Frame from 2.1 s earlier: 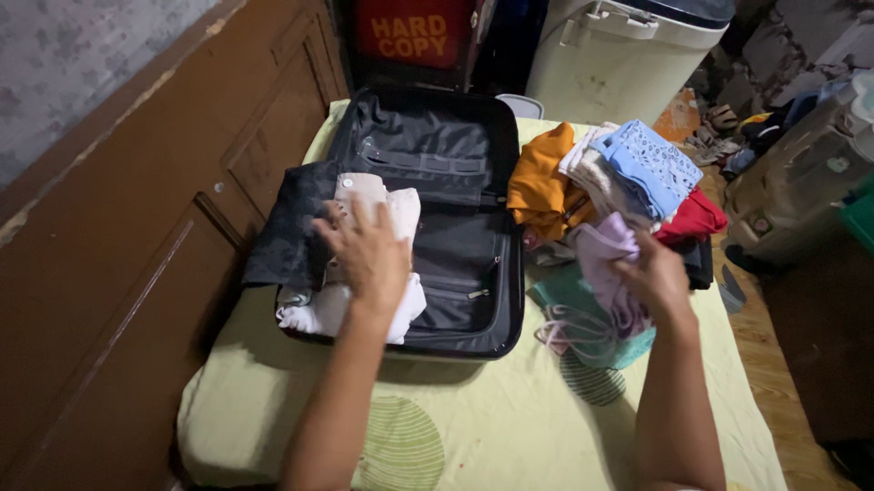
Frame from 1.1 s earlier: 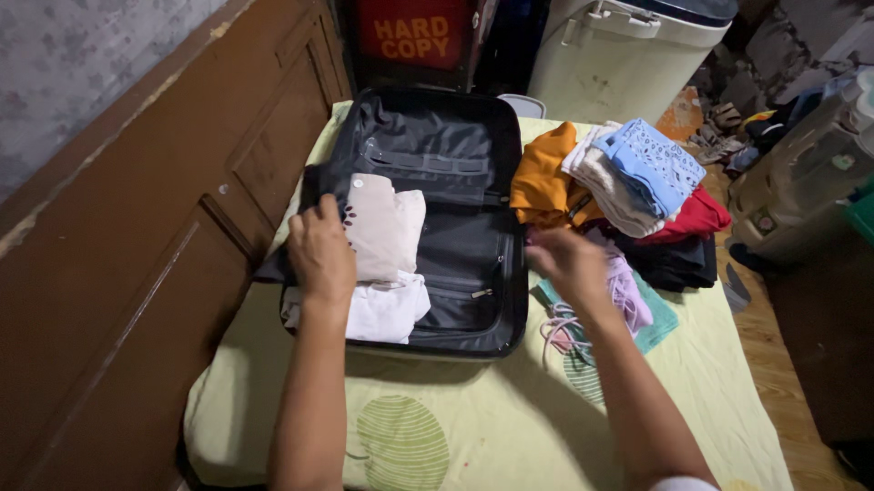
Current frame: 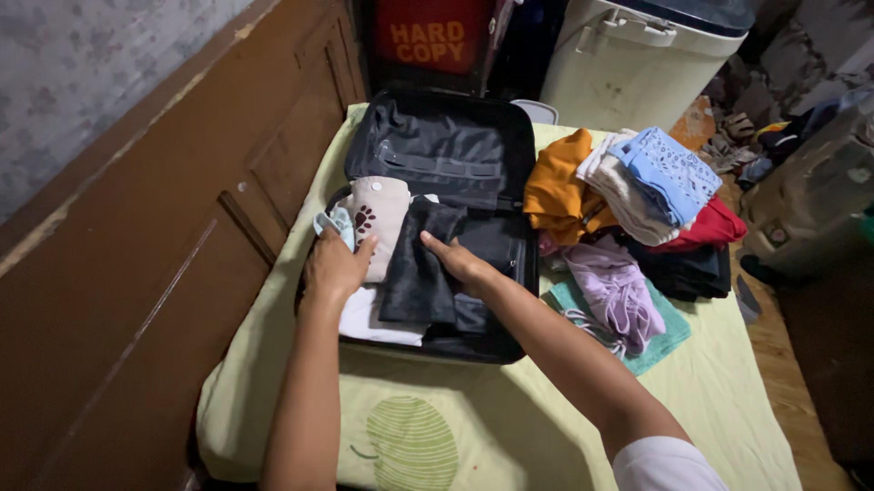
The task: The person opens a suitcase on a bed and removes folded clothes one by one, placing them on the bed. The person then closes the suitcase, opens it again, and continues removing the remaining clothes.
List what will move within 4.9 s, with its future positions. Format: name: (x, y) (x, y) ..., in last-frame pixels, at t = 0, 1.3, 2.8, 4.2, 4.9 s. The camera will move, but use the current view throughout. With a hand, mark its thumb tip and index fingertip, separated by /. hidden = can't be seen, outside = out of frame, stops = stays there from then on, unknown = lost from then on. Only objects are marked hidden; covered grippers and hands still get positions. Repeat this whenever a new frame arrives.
gray hard-shell suitcase: (430, 218) (430, 218) (430, 218) (427, 224) (419, 194)
black patterned shorts: (422, 263) (452, 263) (669, 276) (650, 239) (650, 239)
beige paw-print garment: (377, 222) (412, 224) (605, 272) (628, 278) (628, 278)
pale blue-green garment: (336, 229) (371, 260) (587, 328) (556, 347) (556, 347)
white folded garment: (376, 321) (408, 320) (648, 370) (665, 356) (665, 356)
left hand: (377, 238)/(335, 234) (411, 237)/(371, 223) (600, 312)/(555, 300) (518, 335)/(517, 328) (537, 295)/(544, 266)
right hand: (425, 233)/(441, 242) (442, 235)/(433, 255) (662, 250)/(689, 248) (545, 302)/(512, 283) (524, 235)/(522, 219)

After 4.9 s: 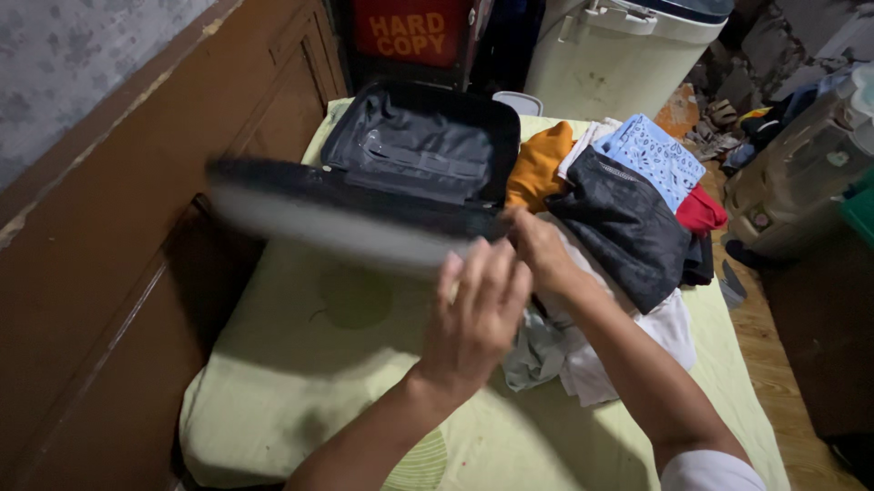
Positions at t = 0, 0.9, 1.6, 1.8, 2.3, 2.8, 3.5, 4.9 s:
gray hard-shell suitcase: (389, 191) (428, 121) (425, 139) (415, 149) (399, 172) (401, 174) (405, 171) (394, 208)
left hand: (512, 290)/(518, 261) (458, 251)/(452, 241) (429, 226)/(424, 232) (400, 239)/(385, 232) (329, 242)/(321, 240) (332, 236)/(310, 238) (399, 266)/(356, 269) (291, 273)/(285, 264)
right hand: (502, 229)/(500, 214) (509, 168)/(504, 152) (485, 202)/(484, 195) (481, 202)/(476, 205) (483, 212)/(481, 205) (475, 253)/(477, 237) (460, 282)/(448, 252) (516, 230)/(513, 190)

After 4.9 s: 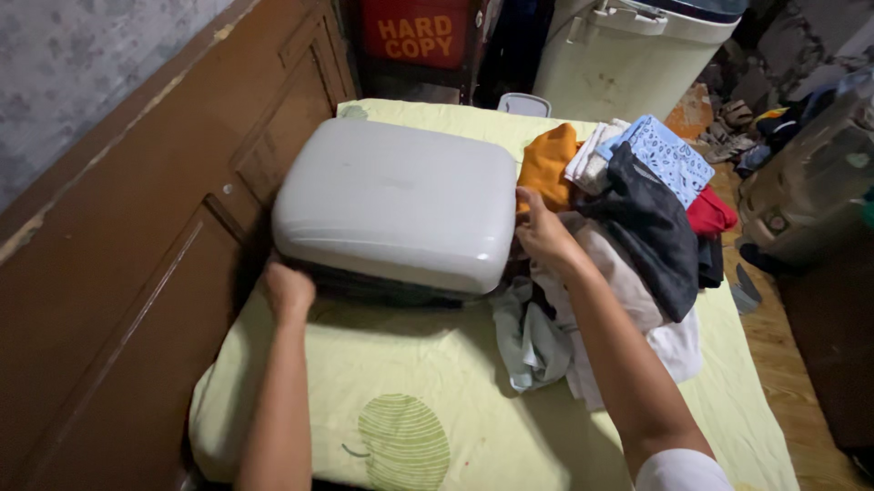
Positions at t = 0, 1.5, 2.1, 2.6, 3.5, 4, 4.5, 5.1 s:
gray hard-shell suitcase: (397, 207) (397, 192) (405, 176) (401, 207) (400, 213) (409, 210) stops
black patterned shorts: (647, 232) (647, 232) (647, 232) (647, 232) (647, 232) (630, 216) (642, 210) (640, 210)
pale blue-green garment: (530, 338) (530, 338) (530, 338) (530, 338) (530, 338) (537, 348) (523, 295) (526, 287)
left hand: (296, 272)/(290, 263) (464, 309)/(462, 294) (454, 329)/(445, 317) (462, 340)/(450, 327) (468, 345)/(460, 323) (533, 387)/(543, 339) (545, 325)/(572, 309) (563, 335)/(572, 303)
right hand: (519, 229)/(516, 189) (520, 179)/(534, 152) (520, 151)/(540, 110) (511, 172)/(516, 148) (496, 291)/(487, 282) (621, 249)/(653, 213) (589, 252)/(652, 203) (641, 239)/(665, 212)

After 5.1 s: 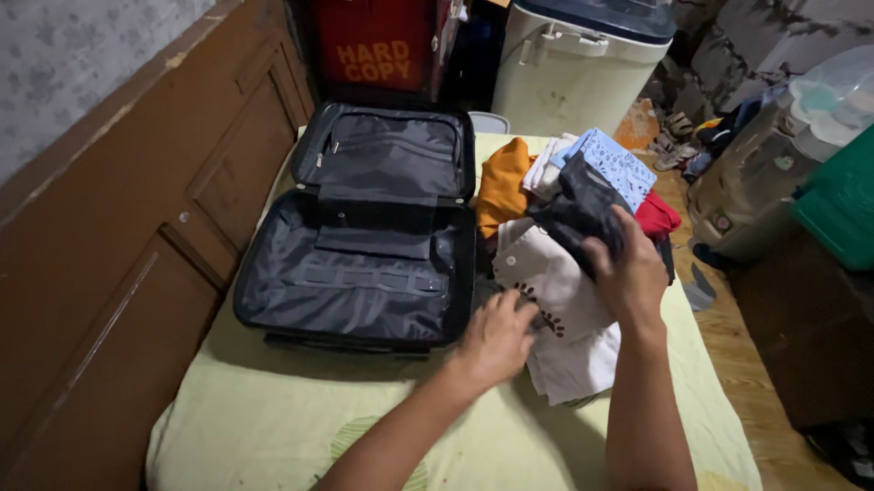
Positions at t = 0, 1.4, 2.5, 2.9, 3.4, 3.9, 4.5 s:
black patterned shorts: (587, 215) (573, 257) (557, 282) (552, 277) (572, 264) (572, 274) (564, 276)
beige paw-print garment: (546, 280) (529, 298) (520, 286) stops
pale blue-green garment: (489, 297) (491, 350) stops
left hand: (529, 342)/(535, 310) (537, 291)/(535, 251) (520, 280)/(518, 240) (530, 273)/(535, 262) (491, 248)/(505, 241) (512, 272)/(499, 250) (515, 282)/(507, 250)
right hand: (593, 243)/(612, 216) (626, 239)/(632, 221) (599, 257)/(612, 234) (544, 311)/(560, 251) (655, 254)/(648, 216) (660, 258)/(678, 224) (636, 251)/(659, 213)

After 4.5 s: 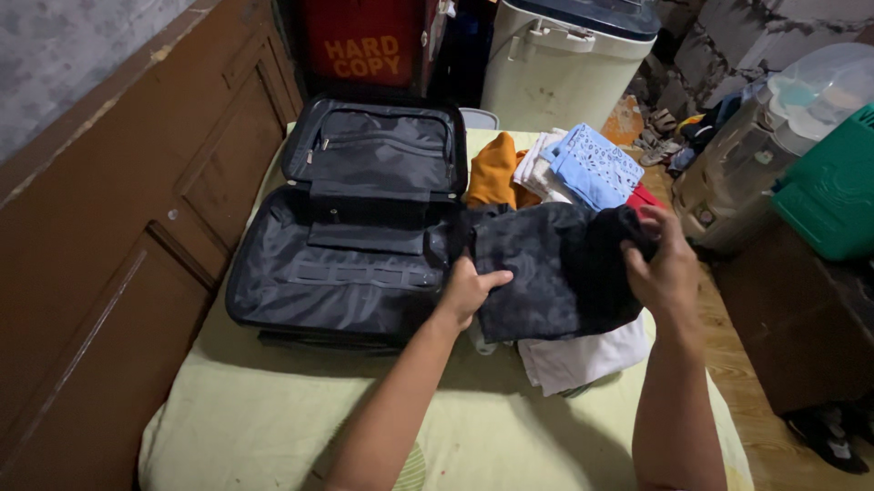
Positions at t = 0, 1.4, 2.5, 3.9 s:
black patterned shorts: (557, 270) (538, 284) (549, 260) (546, 274)
left hand: (509, 277)/(501, 245) (507, 282)/(516, 247) (540, 321)/(550, 288) (509, 264)/(493, 250)
right hand: (627, 244)/(650, 207) (592, 242)/(589, 210) (620, 268)/(605, 254) (581, 256)/(601, 241)

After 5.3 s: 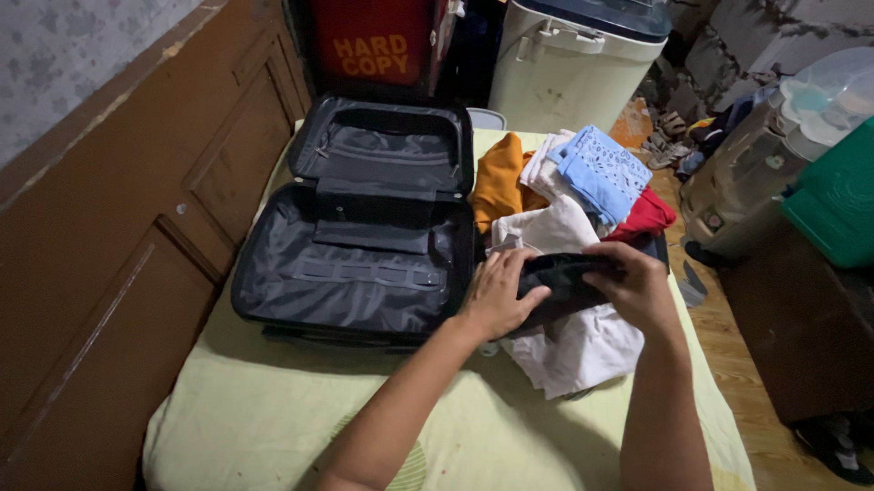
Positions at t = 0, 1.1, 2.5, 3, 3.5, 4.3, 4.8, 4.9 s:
black patterned shorts: (560, 284) (487, 252) (424, 273) (431, 272) (433, 269) (419, 253) stops
beige paw-print garment: (539, 239) (539, 239) (539, 239) (539, 239) (514, 293) (510, 273) (479, 277) (487, 276)
left hand: (544, 291)/(532, 255) (490, 260)/(480, 234) (416, 262)/(411, 229) (426, 273)/(431, 235) (437, 256)/(444, 242) (516, 274)/(485, 235) (447, 267)/(457, 254) (441, 268)/(464, 255)
right hand: (585, 279)/(588, 253) (509, 285)/(513, 241) (523, 278)/(526, 243) (529, 281)/(514, 267) (510, 324)/(511, 300) (554, 271)/(543, 252) (526, 279)/(534, 252) (533, 268)/(538, 244)

